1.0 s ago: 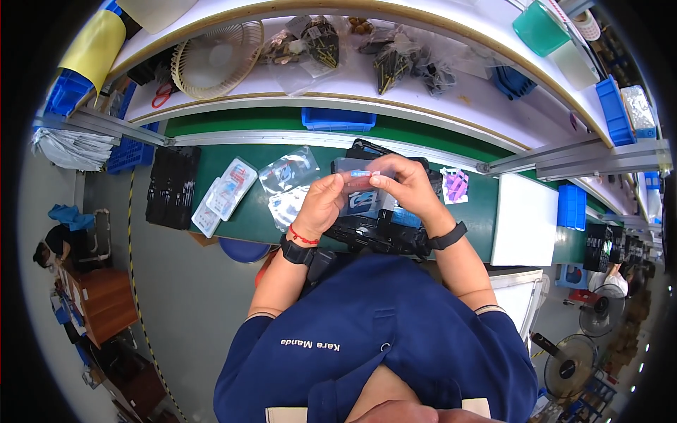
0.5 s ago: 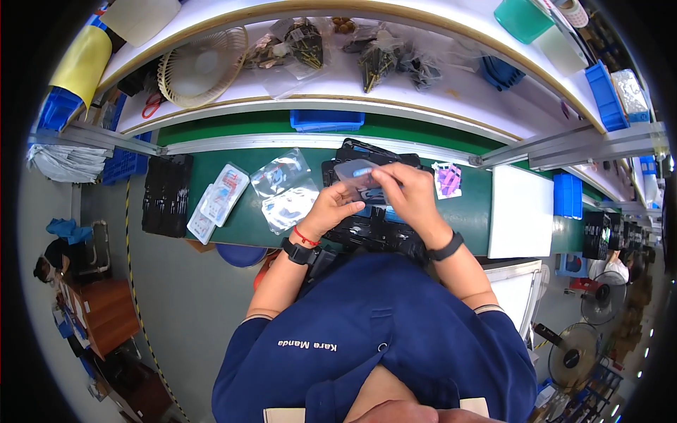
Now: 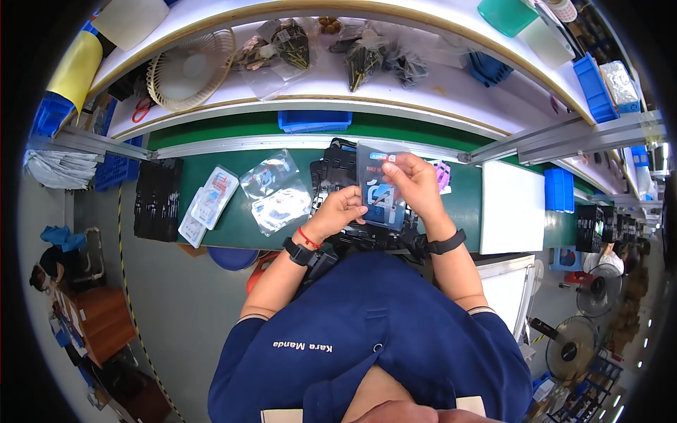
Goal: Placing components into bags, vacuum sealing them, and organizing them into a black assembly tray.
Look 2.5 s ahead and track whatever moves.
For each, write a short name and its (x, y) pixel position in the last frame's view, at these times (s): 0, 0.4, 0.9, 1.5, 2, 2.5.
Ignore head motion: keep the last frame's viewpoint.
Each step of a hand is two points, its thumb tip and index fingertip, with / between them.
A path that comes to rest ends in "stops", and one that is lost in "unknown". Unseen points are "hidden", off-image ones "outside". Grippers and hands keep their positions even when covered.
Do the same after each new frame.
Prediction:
translucent antistatic bag with blue components: (381, 188) (434, 203) (445, 208) (438, 198) (434, 189) (433, 206)
left hand: (366, 210)/(371, 198) (338, 208)/(338, 194) (340, 212)/(343, 205) (408, 216)/(405, 217) (402, 209)/(401, 210) (405, 226)/(406, 226)
right hand: (389, 163)/(387, 166) (446, 190)/(441, 192) (459, 194)/(454, 197) (463, 182)/(455, 179) (457, 175)/(451, 174) (451, 186)/(445, 185)

